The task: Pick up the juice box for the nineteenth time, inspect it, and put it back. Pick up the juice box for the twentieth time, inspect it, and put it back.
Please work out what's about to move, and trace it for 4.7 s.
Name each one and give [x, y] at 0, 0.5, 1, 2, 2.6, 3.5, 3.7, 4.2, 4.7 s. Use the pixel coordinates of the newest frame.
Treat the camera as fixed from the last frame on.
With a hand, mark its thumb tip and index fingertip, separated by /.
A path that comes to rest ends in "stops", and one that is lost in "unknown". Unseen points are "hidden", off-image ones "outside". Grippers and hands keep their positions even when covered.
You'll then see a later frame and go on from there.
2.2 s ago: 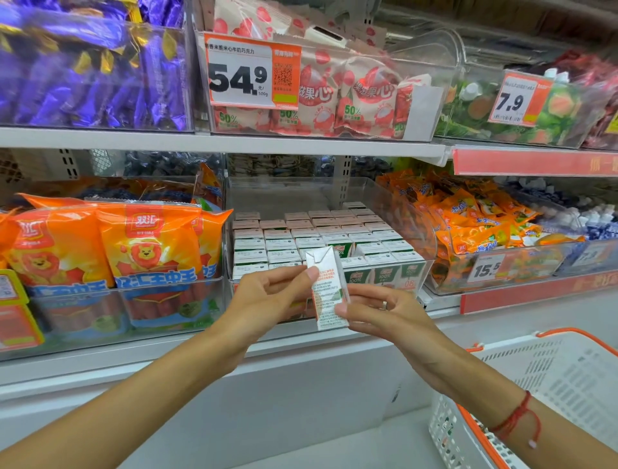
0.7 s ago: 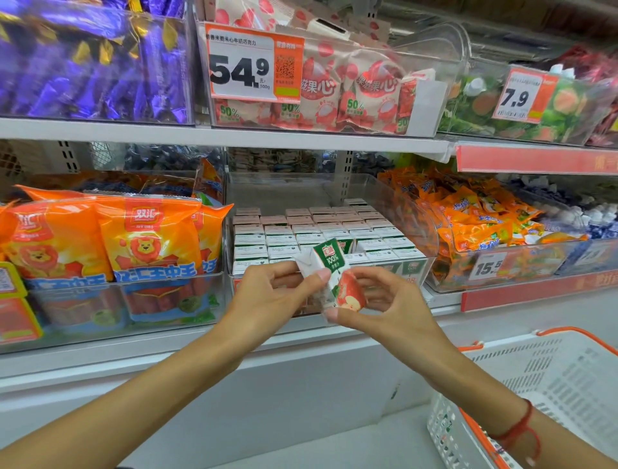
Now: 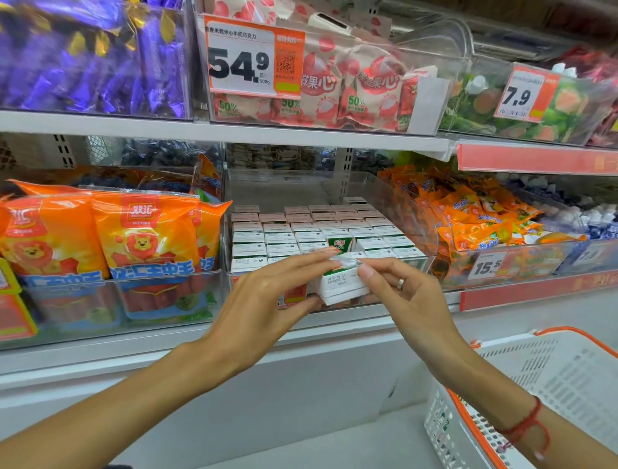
small apple juice carton: [340, 282] [328, 283] [311, 281] [330, 266] [325, 269] [341, 227] [344, 227] [346, 246] [345, 246]
left hand: [322, 300]/[339, 247] [319, 279]/[327, 246] [302, 255]/[301, 249] [326, 284]/[308, 229] [312, 281]/[316, 238] [335, 226]/[335, 215] [341, 223]/[329, 214] [344, 241]/[343, 236] [339, 244]/[344, 240]
right hand: [364, 273]/[352, 266] [358, 275]/[354, 256] [333, 304]/[326, 256] [338, 295]/[344, 253] [346, 282]/[346, 242] [369, 280]/[371, 251] [370, 282]/[371, 252] [371, 281]/[372, 249] [372, 265]/[363, 250]

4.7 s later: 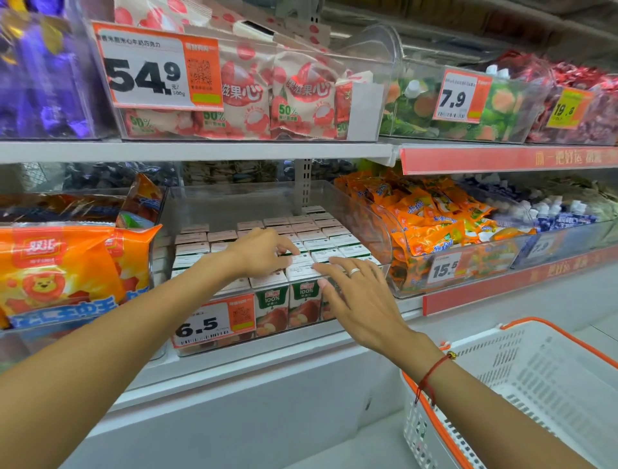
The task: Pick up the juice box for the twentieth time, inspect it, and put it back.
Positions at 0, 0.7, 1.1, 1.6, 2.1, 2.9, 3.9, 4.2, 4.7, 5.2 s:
small apple juice carton: [294, 250] [290, 248] [290, 227] [275, 319] [268, 339] [261, 325] [260, 335] [257, 315] [256, 318] [262, 308]
left hand: [292, 256]/[298, 251] [287, 254]/[272, 251] [286, 215]/[280, 204] [260, 271]/[269, 269] [263, 313]/[264, 306] [252, 303]/[259, 297] [264, 319]/[276, 301] [259, 304]/[270, 294] [258, 304]/[257, 303] [257, 300]/[260, 285]
right hand: [324, 278]/[315, 262] [320, 273]/[312, 264] [323, 276]/[313, 260] [290, 286]/[277, 287] [282, 301]/[271, 308] [275, 328]/[271, 317] [272, 317]/[272, 324] [263, 350]/[258, 317] [258, 334]/[276, 313] [264, 329]/[275, 307]

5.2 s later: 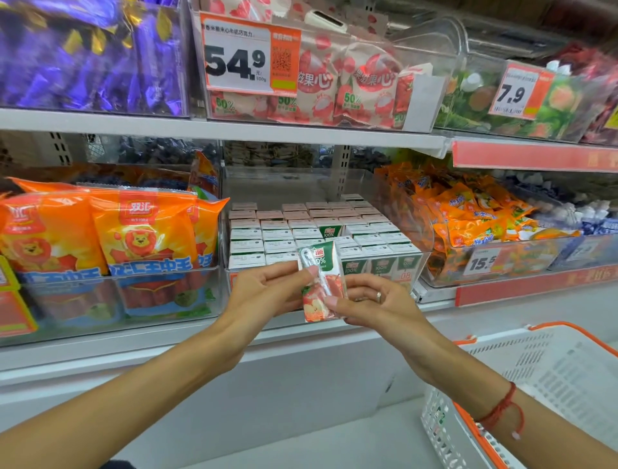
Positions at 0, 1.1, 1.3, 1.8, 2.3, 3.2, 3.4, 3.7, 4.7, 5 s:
small apple juice carton: [323, 280] [308, 282] [321, 282] [323, 279] [303, 280] [324, 273] [335, 283] [324, 276] [335, 216] [336, 228]
left hand: [317, 273]/[319, 261] [320, 266]/[322, 254] [331, 305]/[340, 259] [325, 299]/[330, 254] [301, 263]/[290, 252] [319, 265]/[304, 245] [331, 298]/[330, 263] [332, 290]/[335, 242] [338, 222]/[338, 201] [337, 232]/[337, 216]
right hand: [323, 299]/[329, 282] [321, 287]/[340, 253] [330, 302]/[331, 262] [333, 300]/[336, 259] [326, 299]/[314, 258] [334, 280]/[324, 271] [332, 300]/[334, 264] [340, 288]/[334, 250] [352, 255]/[350, 245] [353, 255]/[351, 242]

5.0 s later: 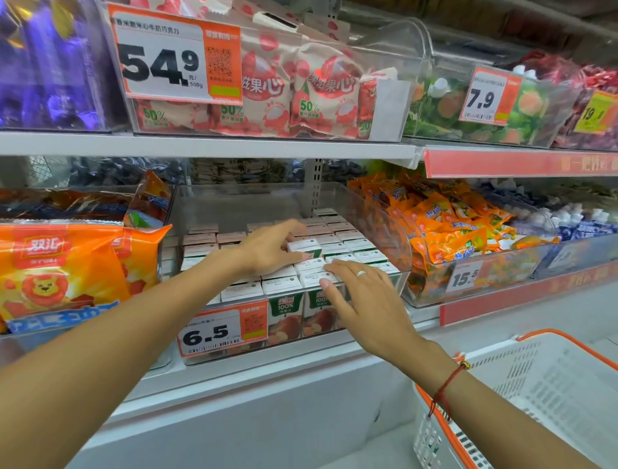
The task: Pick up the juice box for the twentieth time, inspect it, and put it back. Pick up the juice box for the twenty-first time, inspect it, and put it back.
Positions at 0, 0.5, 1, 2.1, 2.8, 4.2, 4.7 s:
small apple juice carton: hidden hidden [298, 245] [302, 226] [285, 341] [269, 326] [271, 327]
left hand: [308, 254]/[308, 236] [303, 253]/[309, 251] [301, 251]/[309, 247] [301, 214]/[287, 208] [273, 284]/[279, 285] [278, 313]/[271, 296] [269, 303]/[276, 295]
right hand: [324, 282]/[323, 265] [332, 281]/[328, 266] [333, 282]/[327, 267] [334, 282]/[328, 266] [297, 301]/[286, 309] [266, 359]/[283, 324] [279, 340]/[278, 330]

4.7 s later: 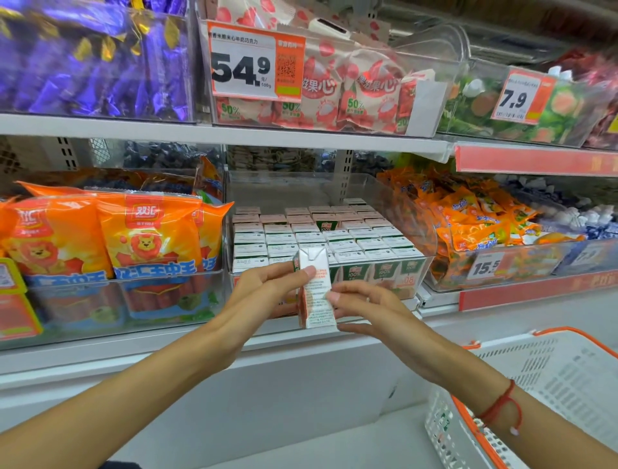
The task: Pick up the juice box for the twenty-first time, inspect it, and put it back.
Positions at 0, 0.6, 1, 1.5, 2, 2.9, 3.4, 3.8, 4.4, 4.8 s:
small apple juice carton: [316, 288] [316, 287] [323, 275] [324, 284] [333, 280] [333, 275] [309, 277] [324, 279] [344, 275] [328, 286]
left hand: [315, 267]/[320, 263] [320, 273]/[318, 265] [311, 263]/[314, 253] [328, 270]/[320, 264] [340, 282]/[335, 259] [338, 291]/[341, 254] [300, 247]/[297, 249] [310, 261]/[310, 294] [331, 296]/[328, 260] [330, 302]/[322, 259]
right hand: [324, 297]/[320, 292] [312, 308]/[327, 289] [334, 292]/[330, 273] [327, 294]/[330, 274] [316, 313]/[342, 278] [363, 272]/[353, 249] [329, 295]/[322, 252] [350, 263]/[335, 292] [330, 305]/[335, 261] [347, 294]/[341, 257]

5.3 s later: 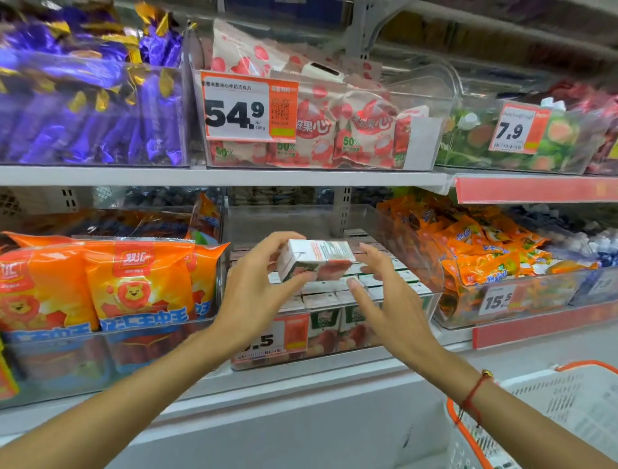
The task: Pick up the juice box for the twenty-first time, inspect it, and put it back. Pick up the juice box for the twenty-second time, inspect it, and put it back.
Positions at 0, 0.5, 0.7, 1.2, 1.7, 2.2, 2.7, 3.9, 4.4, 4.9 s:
small apple juice carton: [315, 260] [326, 244] [328, 243] [333, 258] stops
small apple juice carton: hidden hidden hidden hidden [325, 252] [325, 251] [326, 230] [318, 359] [310, 339] [318, 352]
left hand: [315, 276]/[309, 241] [336, 250]/[322, 233] [327, 249]/[325, 224] [333, 256]/[334, 250] [322, 253]/[323, 248] [326, 254]/[316, 249] [321, 212]/[312, 210] [314, 329]/[311, 321] [303, 316]/[290, 308] [322, 333]/[314, 299]
right hand: [348, 282]/[353, 249] [362, 283]/[355, 277] [362, 284]/[355, 279] [364, 284]/[358, 276] [362, 287]/[355, 280] [365, 286]/[358, 281] [364, 286]/[358, 278] [331, 320]/[316, 337] [306, 369]/[321, 332] [333, 329]/[327, 350]

